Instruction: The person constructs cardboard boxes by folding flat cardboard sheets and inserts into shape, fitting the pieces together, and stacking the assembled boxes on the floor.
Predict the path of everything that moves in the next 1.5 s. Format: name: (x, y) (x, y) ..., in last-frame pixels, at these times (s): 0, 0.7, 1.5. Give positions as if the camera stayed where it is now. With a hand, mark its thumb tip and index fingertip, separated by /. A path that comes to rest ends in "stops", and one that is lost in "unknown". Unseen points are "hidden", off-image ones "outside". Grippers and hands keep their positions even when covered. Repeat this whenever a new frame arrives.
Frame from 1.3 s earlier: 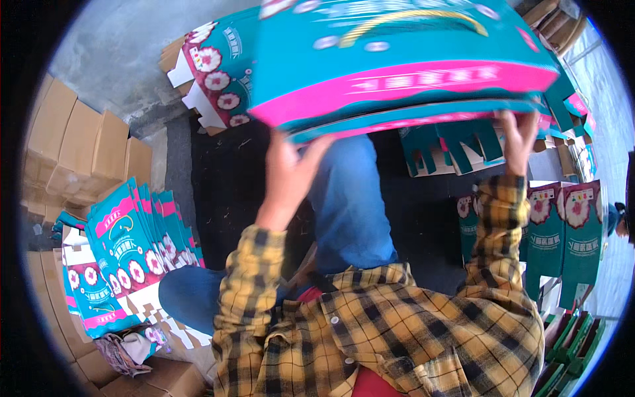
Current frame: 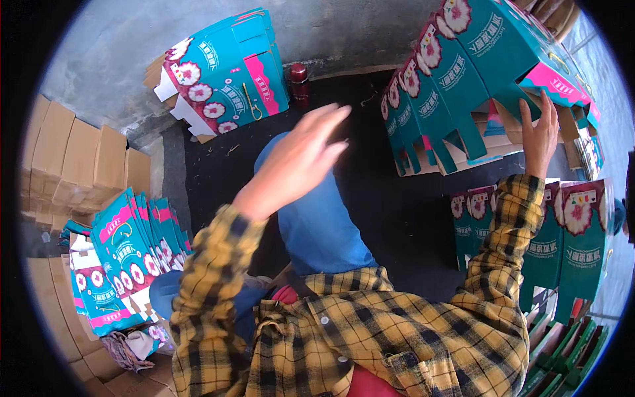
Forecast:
teal and pink cardboard box: (518, 62) (332, 142) (332, 142)
left hand: (338, 146)/(343, 109) (203, 257)/(194, 244) (158, 265)/(151, 264)
right hand: (523, 97)/(544, 86) (291, 178)/(269, 148) (250, 208)/(236, 194)

